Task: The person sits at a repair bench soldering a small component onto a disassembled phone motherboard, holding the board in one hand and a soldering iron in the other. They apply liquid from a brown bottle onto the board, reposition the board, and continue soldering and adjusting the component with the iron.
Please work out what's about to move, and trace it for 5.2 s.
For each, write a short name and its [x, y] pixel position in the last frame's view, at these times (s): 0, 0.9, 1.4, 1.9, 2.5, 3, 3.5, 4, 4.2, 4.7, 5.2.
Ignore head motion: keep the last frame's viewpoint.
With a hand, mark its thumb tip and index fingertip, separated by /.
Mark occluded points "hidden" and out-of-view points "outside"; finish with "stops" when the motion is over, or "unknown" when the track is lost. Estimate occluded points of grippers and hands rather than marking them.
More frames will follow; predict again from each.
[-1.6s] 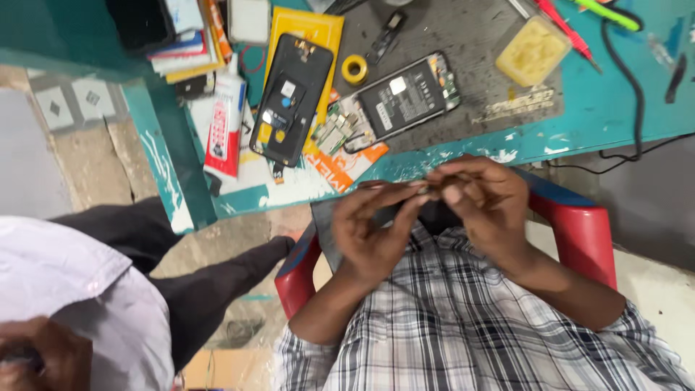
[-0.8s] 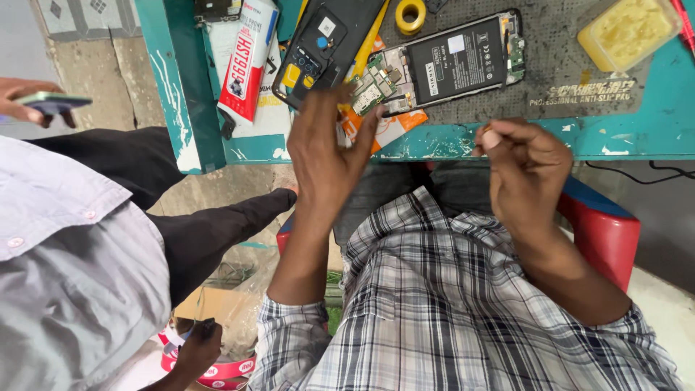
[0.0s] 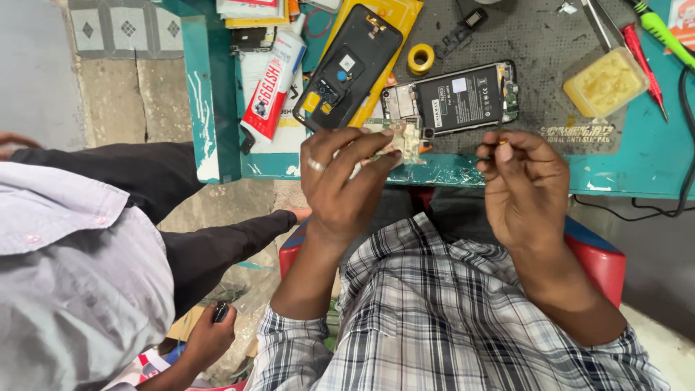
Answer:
green phone motherboard: [393, 141] [379, 163] [364, 154] [407, 171] [404, 167] [411, 199] [409, 213] [403, 208] [405, 208] [422, 208] [430, 202]
tiny phone component with orange flex connector: [501, 143] [462, 171] [470, 172] [470, 169] [445, 183] [430, 216] [449, 219] [439, 229] [438, 227] [435, 264] [452, 252]
left hand: [391, 162]/[390, 156] [362, 177]/[352, 168] [357, 170]/[318, 143] [394, 192]/[384, 144] [387, 193]/[375, 180] [410, 225]/[399, 210] [415, 230]/[403, 220] [406, 222]/[394, 212] [399, 218]/[398, 212] [414, 239]/[387, 227] [426, 233]/[399, 224]
right hand: [506, 150]/[506, 138] [465, 187]/[472, 170] [478, 183]/[482, 168] [475, 174]/[481, 169] [453, 191]/[460, 181] [437, 221]/[445, 213] [464, 227]/[467, 219] [451, 236]/[459, 226] [453, 232]/[461, 223] [436, 263]/[441, 239] [451, 253]/[461, 226]

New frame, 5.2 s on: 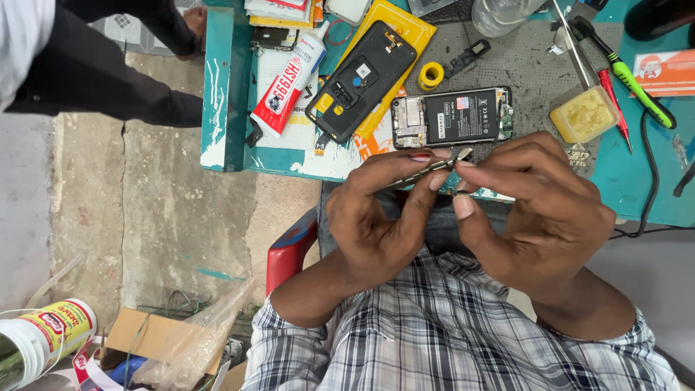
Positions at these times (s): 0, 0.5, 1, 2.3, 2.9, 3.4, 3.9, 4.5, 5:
green phone motherboard: [428, 169] [438, 163] [445, 152] [457, 159] [456, 159] [459, 156] [455, 157] [449, 155] [432, 136]
tiny phone component with orange flex connector: [460, 192] [468, 184] [479, 172] [515, 145] [504, 143] [501, 138] [499, 132] [491, 132] hidden
left hand: [435, 176]/[415, 157] [447, 168]/[423, 153] [452, 159]/[432, 140] [468, 161]/[434, 137] [473, 163]/[440, 138] [477, 158]/[443, 129] [472, 156]/[436, 129] [473, 150]/[435, 119] [468, 129]/[416, 94]
right hand: [458, 196]/[473, 163] [466, 189]/[479, 157] [476, 177]/[486, 149] [512, 148]/[530, 138] [508, 151]/[529, 141] [508, 148]/[527, 136] [504, 146]/[524, 123] [492, 146]/[507, 126] [482, 129]/[493, 108]

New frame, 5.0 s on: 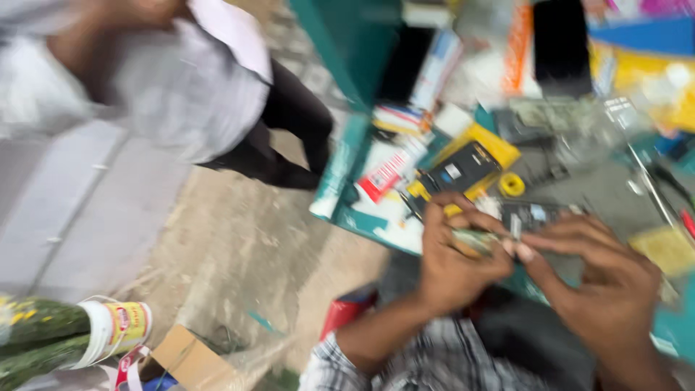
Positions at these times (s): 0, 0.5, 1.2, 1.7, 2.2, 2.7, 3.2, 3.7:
green phone motherboard: [480, 242] [486, 244] [475, 243] [479, 247] [480, 252] [483, 257] [486, 251] [473, 267]
left hand: [513, 244]/[471, 207] [514, 248]/[480, 211] [490, 241]/[481, 220] [491, 250]/[490, 235] [486, 249]/[480, 245] [495, 257]/[489, 241] [489, 242]/[479, 223] [472, 279]/[462, 250]
right hand: [522, 246]/[530, 230] [529, 254]/[535, 242] [503, 271]/[528, 233] [507, 273]/[539, 240] [503, 275]/[539, 244] [524, 268]/[530, 242] [513, 274]/[529, 235] [495, 289]/[515, 264]

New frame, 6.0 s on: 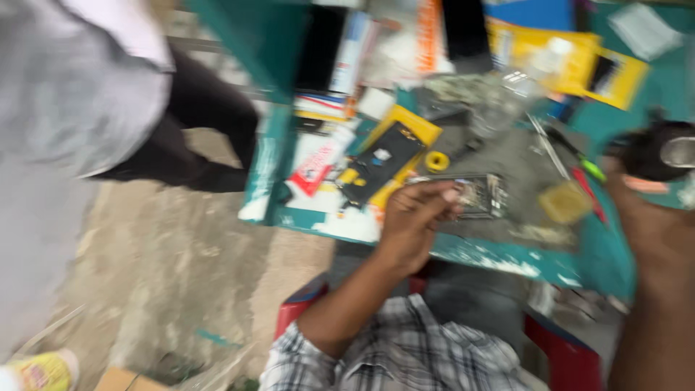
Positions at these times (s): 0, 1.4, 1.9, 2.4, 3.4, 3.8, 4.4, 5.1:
tiny phone component with orange flex connector: hidden [456, 234] [454, 226] [451, 218] [391, 206] [376, 223] [381, 231] [361, 230]
green and black toothbrush: [582, 161] [582, 161] [582, 161] [644, 192] [606, 212] [585, 174] stops
thin metal blade tool: hidden hidden hidden hidden hidden hidden [495, 224] [492, 293]
left hand: [450, 196]/[454, 186] [447, 237]/[436, 224] [423, 234]/[413, 224] [442, 223]/[429, 213] [385, 212]/[376, 206] [368, 227]/[369, 216] [375, 235]/[374, 226] [357, 229]/[352, 220]

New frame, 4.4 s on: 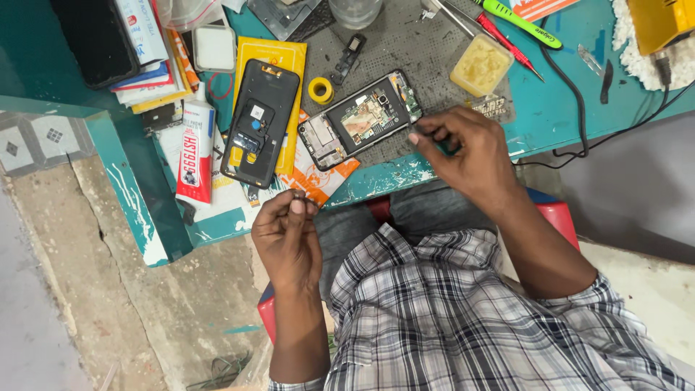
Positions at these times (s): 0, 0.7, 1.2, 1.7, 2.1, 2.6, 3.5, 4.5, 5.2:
tiny phone component with orange flex connector: [301, 197] [282, 205] [292, 210] [304, 188] [314, 171] [307, 177] [269, 192] [295, 181] [296, 182]
thin metal blade tool: [414, 128] [438, 202] [583, 66] hidden hidden hidden [468, 49] [523, 38] [529, 39]
left hand: [297, 205]/[291, 196] [277, 207]/[266, 200] [287, 213]/[277, 208] [308, 183]/[299, 177] [313, 178]/[310, 167] [304, 183]/[304, 174] [269, 198]/[259, 192] [294, 186]/[281, 181] [294, 189]/[277, 189]
right hand: [414, 138]/[422, 124] [436, 211]/[438, 200] [590, 75]/[599, 69] [565, 52]/[572, 60] [574, 43]/[571, 37] [543, 44]/[546, 31] [469, 40]/[478, 32] [529, 26]/[547, 17] [541, 29]/[556, 15]

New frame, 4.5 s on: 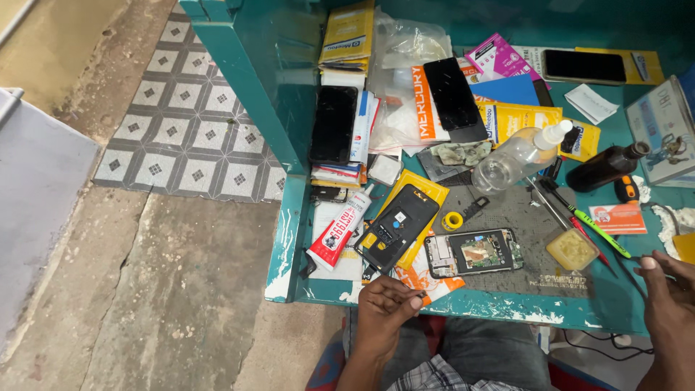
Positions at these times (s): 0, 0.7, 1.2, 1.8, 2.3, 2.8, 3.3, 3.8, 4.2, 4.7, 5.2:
tiny phone component with orange flex connector: [421, 294] [422, 295] [454, 291] [498, 295] [493, 304] [488, 313] [491, 313] [504, 292] [517, 269] [517, 272] [537, 269]
thin metal blade tool: [636, 258] [637, 261] [642, 255] [656, 253] [654, 255] [605, 255] [602, 256] [612, 259] [623, 263] [616, 290] [610, 284]
left hand: [419, 298]/[407, 289] [418, 301]/[402, 295] [449, 295]/[436, 289] [495, 302]/[482, 294] [497, 311]/[478, 306] [486, 317]/[466, 313] [489, 317]/[469, 312] [503, 297]/[486, 279] [513, 280]/[492, 264] [510, 280]/[492, 266] [530, 277]/[507, 265]
right hand: [646, 253]/[657, 252] [650, 258]/[660, 253] [655, 262]/[672, 261] [670, 262]/[681, 258] [666, 257]/[677, 259] [607, 256]/[616, 251] [604, 259]/[613, 253] [627, 268]/[629, 263] [642, 277]/[651, 284] [631, 292]/[639, 294] [618, 294]/[632, 294]

